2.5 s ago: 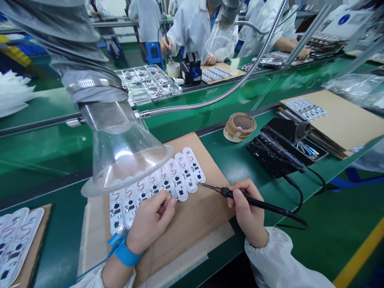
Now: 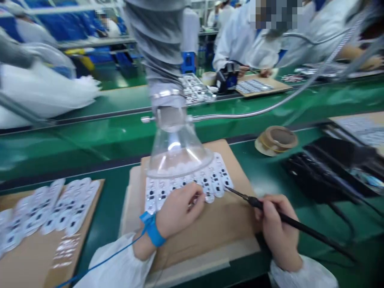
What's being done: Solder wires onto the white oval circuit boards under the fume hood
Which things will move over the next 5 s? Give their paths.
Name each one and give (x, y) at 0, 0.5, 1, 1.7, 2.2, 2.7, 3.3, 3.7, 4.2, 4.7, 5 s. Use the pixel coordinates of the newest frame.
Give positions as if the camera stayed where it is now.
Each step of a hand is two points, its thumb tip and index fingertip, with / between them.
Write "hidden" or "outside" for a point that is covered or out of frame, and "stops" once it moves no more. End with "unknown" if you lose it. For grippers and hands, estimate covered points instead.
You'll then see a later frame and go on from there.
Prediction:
black soldering iron: (273, 211) (275, 217) (272, 218) (268, 218) (269, 218) (265, 223) (264, 223) (262, 224) (259, 225) (255, 225) (255, 224)
left hand: (201, 196)/(201, 201) (200, 196)/(200, 203) (200, 197)/(200, 203) (200, 196)/(200, 203) (200, 196)/(200, 204) (192, 201)/(190, 210) (194, 202)/(194, 210) (194, 202)/(193, 211) (193, 202)/(192, 210) (192, 202)/(191, 211) (188, 201)/(190, 209)
right hand: (267, 200)/(262, 205) (265, 202)/(260, 210) (260, 204)/(257, 212) (257, 204)/(253, 211) (258, 205)/(254, 211) (252, 208)/(248, 215) (250, 209)/(247, 215) (249, 210)/(245, 215) (245, 211)/(242, 217) (240, 213)/(239, 217) (242, 212)/(240, 216)

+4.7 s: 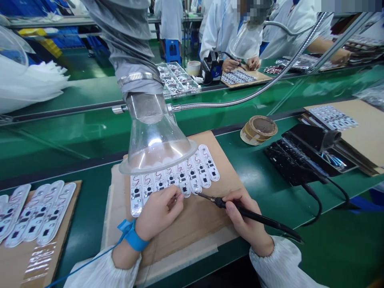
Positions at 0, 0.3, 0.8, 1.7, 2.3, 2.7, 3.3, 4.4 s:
black soldering iron: (238, 210) (238, 209) (231, 210) (232, 209) (229, 210) (228, 210) (225, 212) (203, 217)
thin solder wire: (182, 194) (177, 195) (160, 195) (161, 203) (161, 204) (161, 203) (160, 204) (186, 214)
left hand: (178, 195)/(178, 204) (174, 195)/(176, 202) (158, 196)/(162, 197) (169, 195)/(173, 198) (168, 196)/(172, 200) (168, 196)/(172, 200) (167, 196)/(170, 201) (183, 215)/(186, 221)
right hand: (225, 200)/(224, 204) (226, 198)/(225, 203) (220, 198)/(216, 201) (221, 196)/(218, 204) (219, 198)/(216, 204) (218, 199)/(214, 203) (213, 202)/(212, 204) (189, 217)/(184, 216)

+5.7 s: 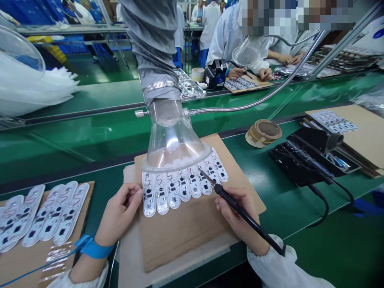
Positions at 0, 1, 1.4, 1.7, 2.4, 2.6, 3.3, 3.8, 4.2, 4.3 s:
right hand: (219, 200)/(222, 191) (219, 202)/(219, 203) (218, 200)/(218, 204) (218, 201)/(218, 204) (216, 202)/(216, 204) stops

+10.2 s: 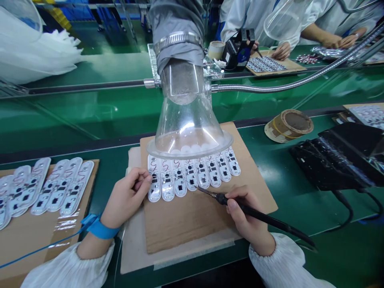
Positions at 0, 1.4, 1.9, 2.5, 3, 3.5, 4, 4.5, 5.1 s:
black soldering iron: (242, 207) (248, 195) (258, 206) (323, 176) (235, 205) (240, 204) (238, 203) (235, 204) (239, 204)
thin solder wire: (151, 176) (147, 171) (143, 170) (143, 174) (149, 172) (151, 176) (153, 175) stops
left hand: (151, 177)/(148, 180) (145, 173)/(142, 176) (141, 167)/(139, 170) (142, 170)/(139, 173) (152, 172)/(144, 176) (150, 175)/(144, 179) (151, 176)/(146, 181) stops
right hand: (227, 198)/(226, 199) (239, 187)/(236, 184) (249, 187)/(236, 174) (324, 149)/(302, 146) (221, 200)/(224, 192) (222, 200)/(225, 198) (221, 200)/(223, 197) (217, 202)/(220, 197) (221, 200)/(223, 197)

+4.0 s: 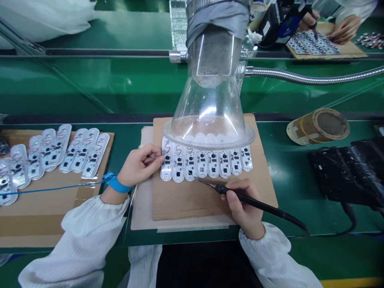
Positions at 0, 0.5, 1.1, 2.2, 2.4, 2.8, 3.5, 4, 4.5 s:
black soldering iron: (241, 197) (239, 197) (242, 198) (235, 196) (235, 196) (234, 196) (229, 198) (227, 200) (224, 200)
thin solder wire: (164, 157) (164, 158) (165, 159) (166, 160) (166, 160) (164, 159) (154, 159) (157, 163) (156, 163)
left hand: (162, 157)/(157, 160) (163, 158)/(157, 161) (164, 159)/(159, 162) (164, 160)/(160, 162) (164, 160)/(159, 163) (163, 160)/(158, 163) (150, 157)/(148, 160) (153, 162)/(148, 164) (152, 162)/(148, 165)
right hand: (225, 190)/(228, 188) (221, 191)/(224, 188) (226, 191)/(228, 188) (220, 193)/(222, 188) (219, 193)/(221, 188) (218, 191)/(220, 188) (215, 193)/(216, 189) (212, 194)/(212, 190) (210, 195)/(210, 191)

